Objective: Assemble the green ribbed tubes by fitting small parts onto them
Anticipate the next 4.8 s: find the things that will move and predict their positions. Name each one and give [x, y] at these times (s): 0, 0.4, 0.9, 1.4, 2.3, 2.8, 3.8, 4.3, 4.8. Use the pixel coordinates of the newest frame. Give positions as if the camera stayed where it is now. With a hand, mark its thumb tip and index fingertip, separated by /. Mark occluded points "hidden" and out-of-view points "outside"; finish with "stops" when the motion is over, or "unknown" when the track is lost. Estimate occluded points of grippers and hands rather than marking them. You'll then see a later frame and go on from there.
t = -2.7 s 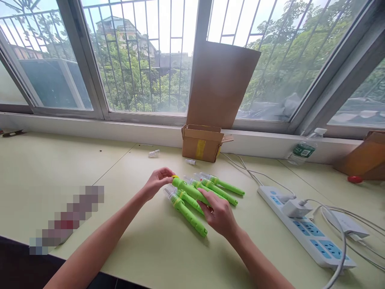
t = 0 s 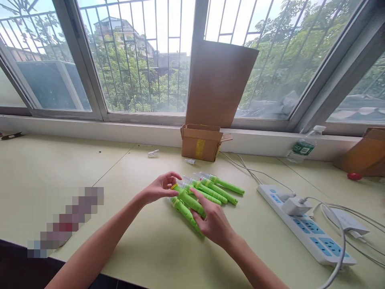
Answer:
green ribbed tube with yellow tip: [191, 203] [194, 209] [195, 210] [196, 210] [195, 209] [196, 209] [200, 208] [202, 211] [206, 212]
left hand: [179, 194]/[181, 181] [186, 202]/[189, 188] [188, 203]/[191, 186] [189, 199]/[190, 185] [190, 201]/[190, 187] [191, 201]/[190, 188] [189, 202]/[191, 190] [192, 200]/[190, 188] [191, 198]/[191, 189]

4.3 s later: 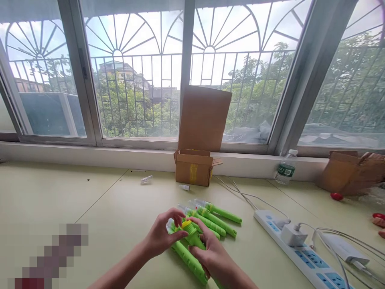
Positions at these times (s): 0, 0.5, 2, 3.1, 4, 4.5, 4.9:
green ribbed tube with yellow tip: [200, 247] [204, 249] [201, 251] [203, 250] [201, 252] [208, 250] [198, 246]
left hand: [187, 235]/[185, 220] [187, 232]/[186, 221] [188, 227]/[185, 219] [188, 226]/[184, 218] [188, 227]/[184, 222] [194, 240]/[194, 229] [181, 229]/[179, 213]
right hand: [191, 249]/[187, 218] [191, 247]/[189, 218] [187, 237]/[188, 213] [191, 234]/[187, 212] [187, 237]/[186, 213] [194, 233]/[188, 208] [187, 236]/[187, 209]

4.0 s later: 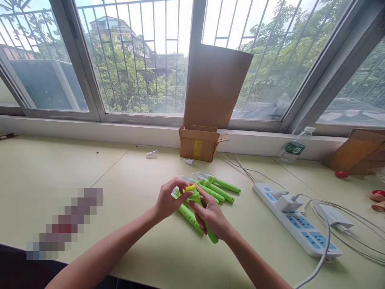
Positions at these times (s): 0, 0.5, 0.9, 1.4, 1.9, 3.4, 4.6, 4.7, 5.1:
left hand: [191, 193]/[188, 189] [196, 203]/[197, 195] [184, 194]/[183, 182] [185, 194]/[186, 188] [185, 194]/[186, 189] [190, 193]/[185, 186] [190, 192]/[186, 186] [190, 192]/[186, 187] [193, 197]/[187, 187]
right hand: [190, 201]/[189, 182] [197, 197]/[192, 178] [190, 200]/[191, 179] [189, 205]/[194, 182] stops

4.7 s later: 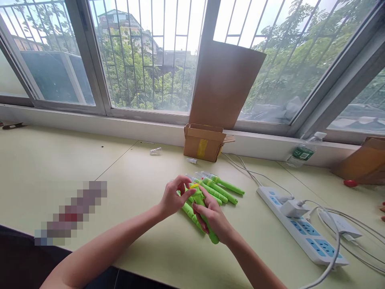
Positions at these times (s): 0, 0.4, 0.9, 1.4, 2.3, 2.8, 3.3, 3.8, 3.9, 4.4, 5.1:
green ribbed tube with yellow tip: [204, 212] [205, 212] [204, 211] [201, 206] stops
right hand: [194, 205]/[196, 184] [195, 204]/[195, 184] [194, 202]/[196, 185] [193, 197]/[193, 187] [191, 200]/[192, 188] [193, 197]/[188, 193] [193, 196]/[192, 204] [195, 194]/[190, 196] [195, 195]/[191, 197] [192, 200]/[194, 201] [195, 198]/[198, 208]

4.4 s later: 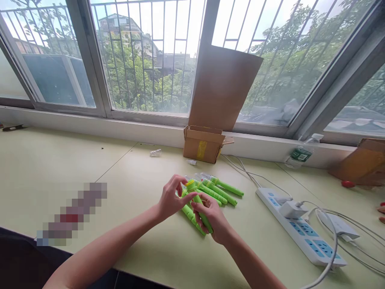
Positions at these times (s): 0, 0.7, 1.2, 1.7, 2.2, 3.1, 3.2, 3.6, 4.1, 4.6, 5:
right hand: [191, 201]/[194, 202] [195, 199]/[197, 209] [193, 199]/[197, 201] [195, 196]/[196, 205] [196, 197]/[197, 204] [193, 199]/[199, 206] [194, 199]/[197, 207] [194, 197]/[192, 205] [191, 201]/[196, 205] [193, 198]/[195, 203] [195, 196]/[192, 204]

